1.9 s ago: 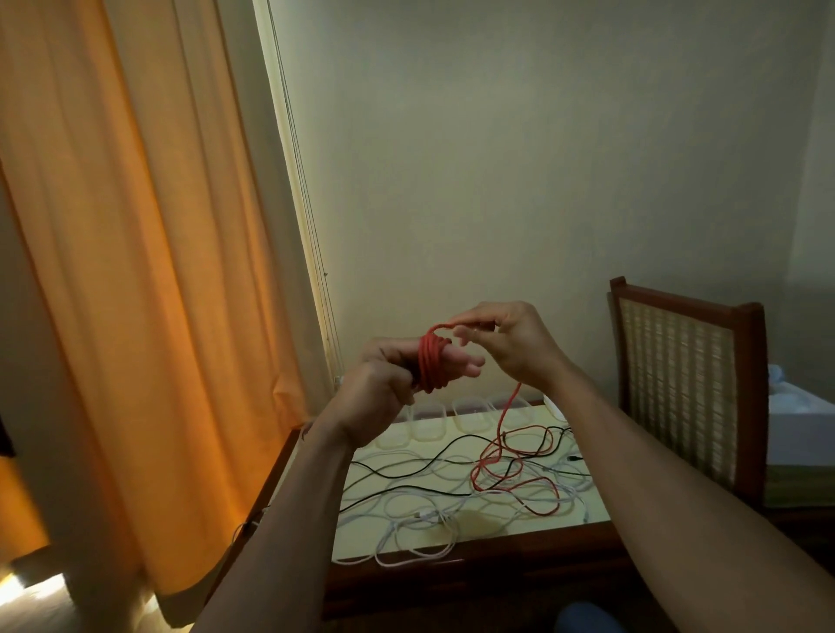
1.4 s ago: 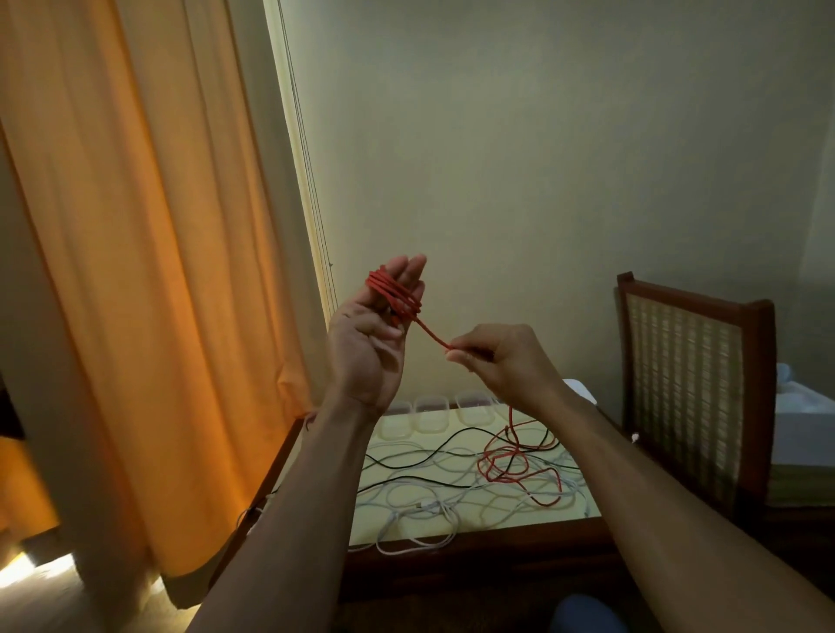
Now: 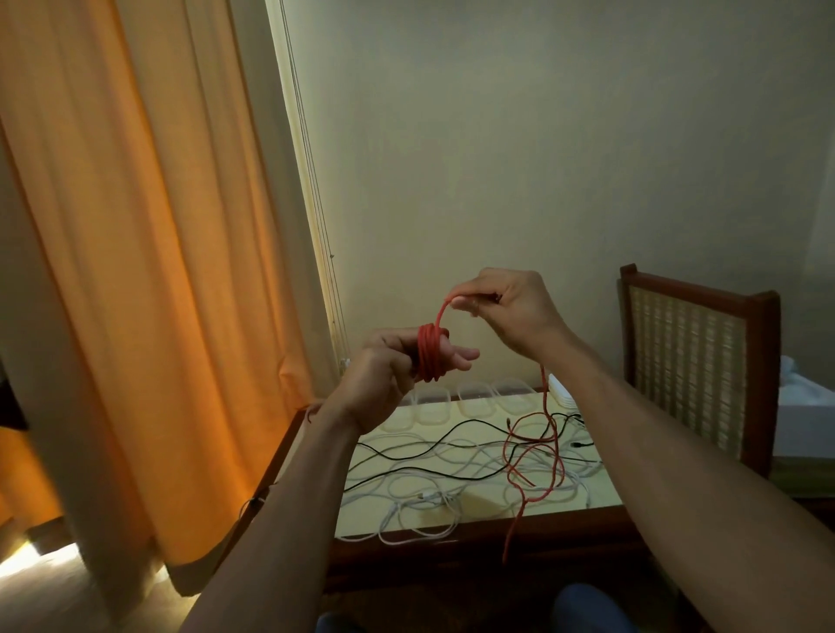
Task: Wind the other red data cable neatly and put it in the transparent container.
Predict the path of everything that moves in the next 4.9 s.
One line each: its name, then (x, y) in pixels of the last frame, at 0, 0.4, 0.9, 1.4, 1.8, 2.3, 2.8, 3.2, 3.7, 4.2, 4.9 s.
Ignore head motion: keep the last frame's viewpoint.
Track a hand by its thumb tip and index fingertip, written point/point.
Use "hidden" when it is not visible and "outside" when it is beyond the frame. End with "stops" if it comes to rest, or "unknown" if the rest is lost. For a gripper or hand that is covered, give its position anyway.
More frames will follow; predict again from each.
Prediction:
red data cable: (429, 352) (419, 317) (424, 301) (425, 321) (441, 343) (440, 330) (410, 296) (424, 297) (433, 313) (447, 338) (397, 287)
left hand: (411, 384)/(454, 359) (413, 350)/(440, 292) (419, 350)/(441, 287) (405, 355)/(441, 315) (418, 370)/(462, 347) (419, 367)/(474, 327) (408, 333)/(430, 274) (415, 345)/(443, 288) (411, 345)/(451, 316) (426, 364)/(469, 353) (389, 316)/(423, 260)
right hand: (453, 305)/(449, 296) (458, 351)/(445, 334) (454, 347)/(452, 342) (457, 311)/(457, 309) (452, 295)/(459, 287) (465, 301)/(455, 292) (453, 351)/(439, 339) (455, 342)/(451, 339) (464, 311)/(463, 307) (451, 295)/(447, 282) (469, 312)/(457, 296)

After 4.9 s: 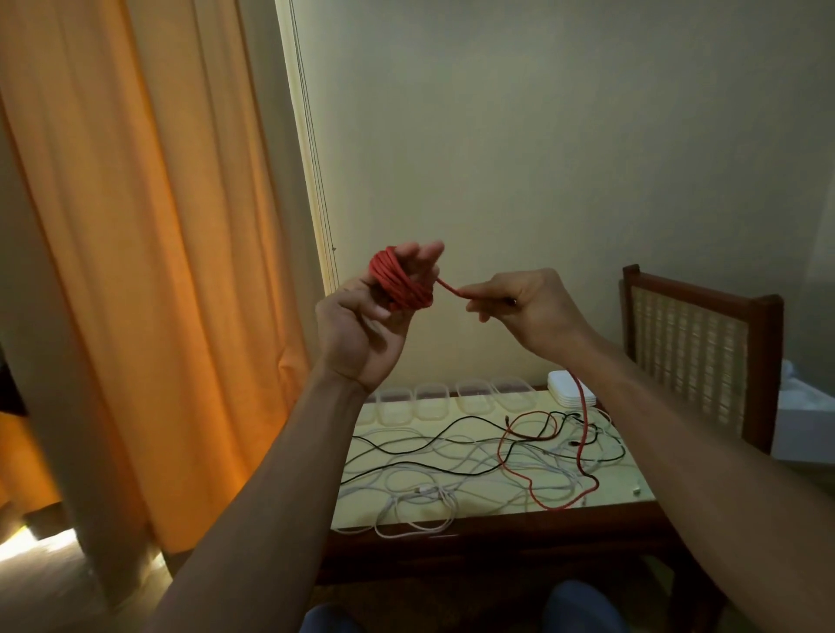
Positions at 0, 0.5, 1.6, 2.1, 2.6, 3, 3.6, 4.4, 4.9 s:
red data cable: (401, 279) (401, 274) (444, 335) (440, 324) (427, 314) (444, 351) (430, 317) (434, 343) (445, 352)
left hand: (391, 308)/(427, 253) (402, 316)/(416, 256) (445, 347)/(471, 332) (390, 269)/(473, 309) (366, 271)/(448, 298) (396, 291)/(473, 347) (373, 268)/(466, 309) (414, 294)/(438, 367) (407, 289)/(476, 359)
right hand: (472, 307)/(460, 291) (452, 325)/(453, 318) (447, 299)/(446, 291) (465, 350)/(461, 365) (450, 371)/(444, 374) (450, 303)/(446, 294) (468, 313)/(460, 304) (454, 348)/(457, 342) (458, 305)/(454, 300)

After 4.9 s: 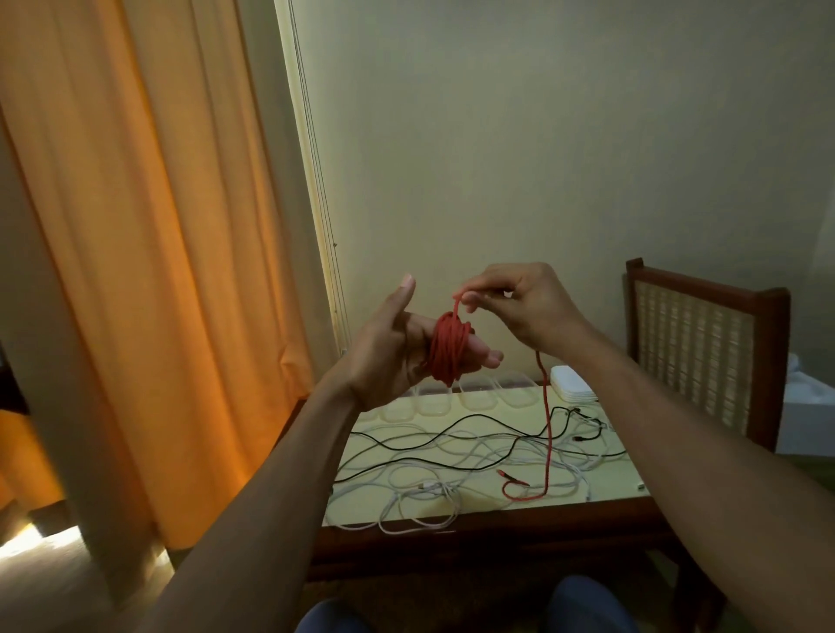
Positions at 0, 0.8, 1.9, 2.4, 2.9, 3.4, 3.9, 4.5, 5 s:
red data cable: (449, 347) (410, 290) (426, 339) (417, 320) (438, 378) (422, 321) (452, 383) (449, 410) (472, 409)
left hand: (410, 283)/(480, 354) (362, 262)/(430, 268) (374, 295)/(448, 344) (401, 294)/(440, 307) (405, 320)/(464, 390) (391, 296)/(445, 292) (474, 407)/(471, 403) (430, 329)/(444, 398) (452, 382)/(477, 383)
right hand: (462, 300)/(458, 294) (464, 345)/(459, 341) (465, 337)/(450, 331) (454, 370)/(448, 365) (474, 331)/(469, 324) (455, 377)/(458, 394) (462, 364)/(457, 354) (458, 395)/(448, 375) (480, 386)/(476, 378)

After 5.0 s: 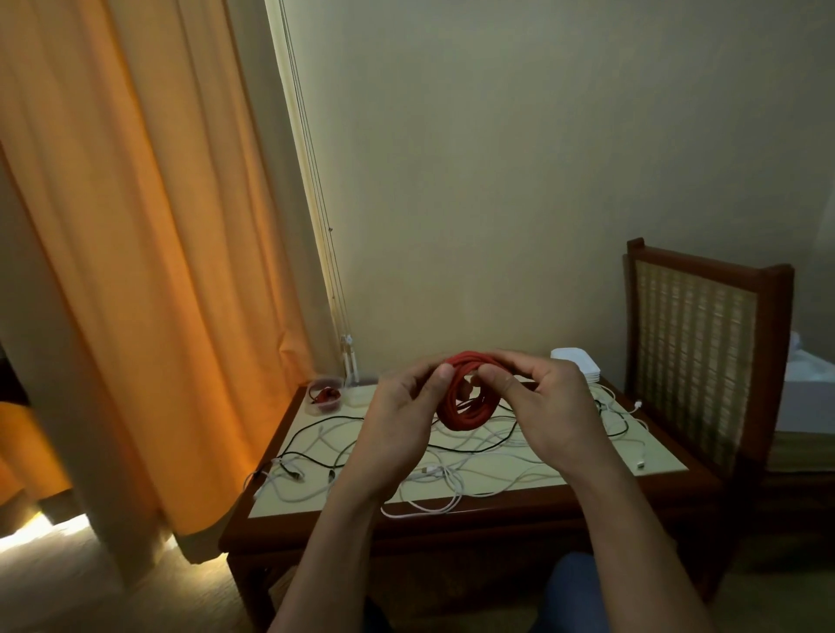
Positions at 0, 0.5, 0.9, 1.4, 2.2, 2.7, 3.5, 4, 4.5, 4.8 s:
red data cable: (470, 390) (472, 395) (464, 392) (486, 396) (484, 375) (472, 369) (449, 367) (456, 377) (473, 382) (466, 380)
left hand: (448, 364)/(475, 364) (450, 379)/(471, 376) (433, 383)/(455, 374) (454, 388)/(477, 371) (455, 374)/(476, 357) (454, 364)/(476, 344) (429, 365)/(443, 351) (431, 377)/(454, 374) (449, 382)/(471, 368) (443, 376)/(462, 363)
right hand: (477, 368)/(473, 359) (503, 368)/(483, 357) (505, 387)/(494, 376) (523, 364)/(509, 359) (473, 395)/(472, 363) (507, 381)/(496, 369) (506, 396)/(492, 391) (527, 361)/(522, 351) (509, 357)/(496, 355) (505, 368)/(480, 379)

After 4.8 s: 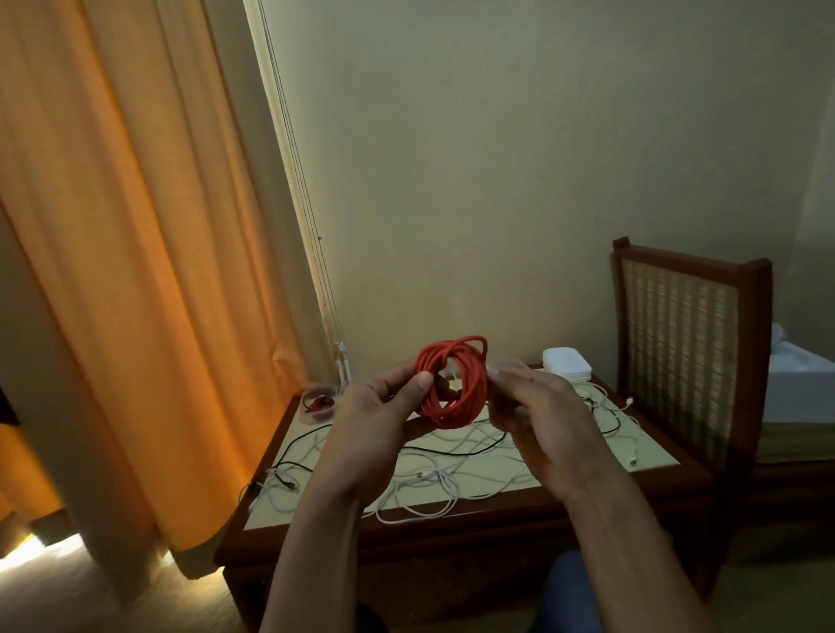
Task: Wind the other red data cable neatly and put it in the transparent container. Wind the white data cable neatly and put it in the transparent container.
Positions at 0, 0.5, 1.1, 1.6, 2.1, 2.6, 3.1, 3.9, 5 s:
red data cable: (451, 382) (464, 367) (439, 348) (444, 353) (438, 400) (393, 386) (358, 374) (357, 391) (356, 385)
left hand: (429, 380)/(447, 366) (442, 372)/(446, 350) (427, 366)/(426, 347) (430, 376)/(433, 360) (426, 417)/(435, 409) (377, 388)/(379, 380) (347, 377)/(346, 372) (348, 391)/(342, 383) (361, 416)/(361, 411)
right hand: (489, 369)/(465, 381) (444, 387)/(455, 366) (455, 386)/(457, 350) (465, 370)/(470, 368) (452, 409)/(450, 383) (402, 386)/(403, 373) (365, 372)/(366, 366) (362, 388)/(363, 380) (389, 406)/(388, 401)

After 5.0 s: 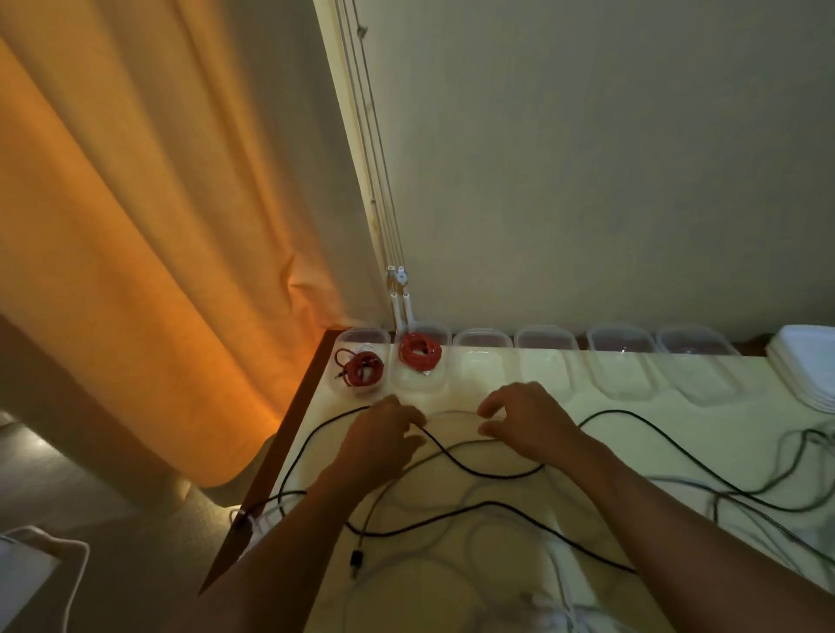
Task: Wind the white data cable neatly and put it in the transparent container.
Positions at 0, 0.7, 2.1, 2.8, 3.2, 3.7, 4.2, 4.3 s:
white data cable: (561, 608) (509, 623) (562, 503) (787, 206) (707, 297) (609, 365) hidden hidden
left hand: (425, 435)/(425, 419) (499, 612)/(483, 573) (565, 391)/(564, 402) (382, 313)/(384, 278) (488, 324)/(551, 359) (298, 91)/(376, 123) (371, 180)/(420, 214) (401, 192)/(444, 220)
right hand: (478, 429)/(478, 412) (536, 590)/(540, 582) (563, 500)/(560, 494) outside/(808, 252) (681, 320)/(670, 313) (691, 461)/(669, 497) unknown

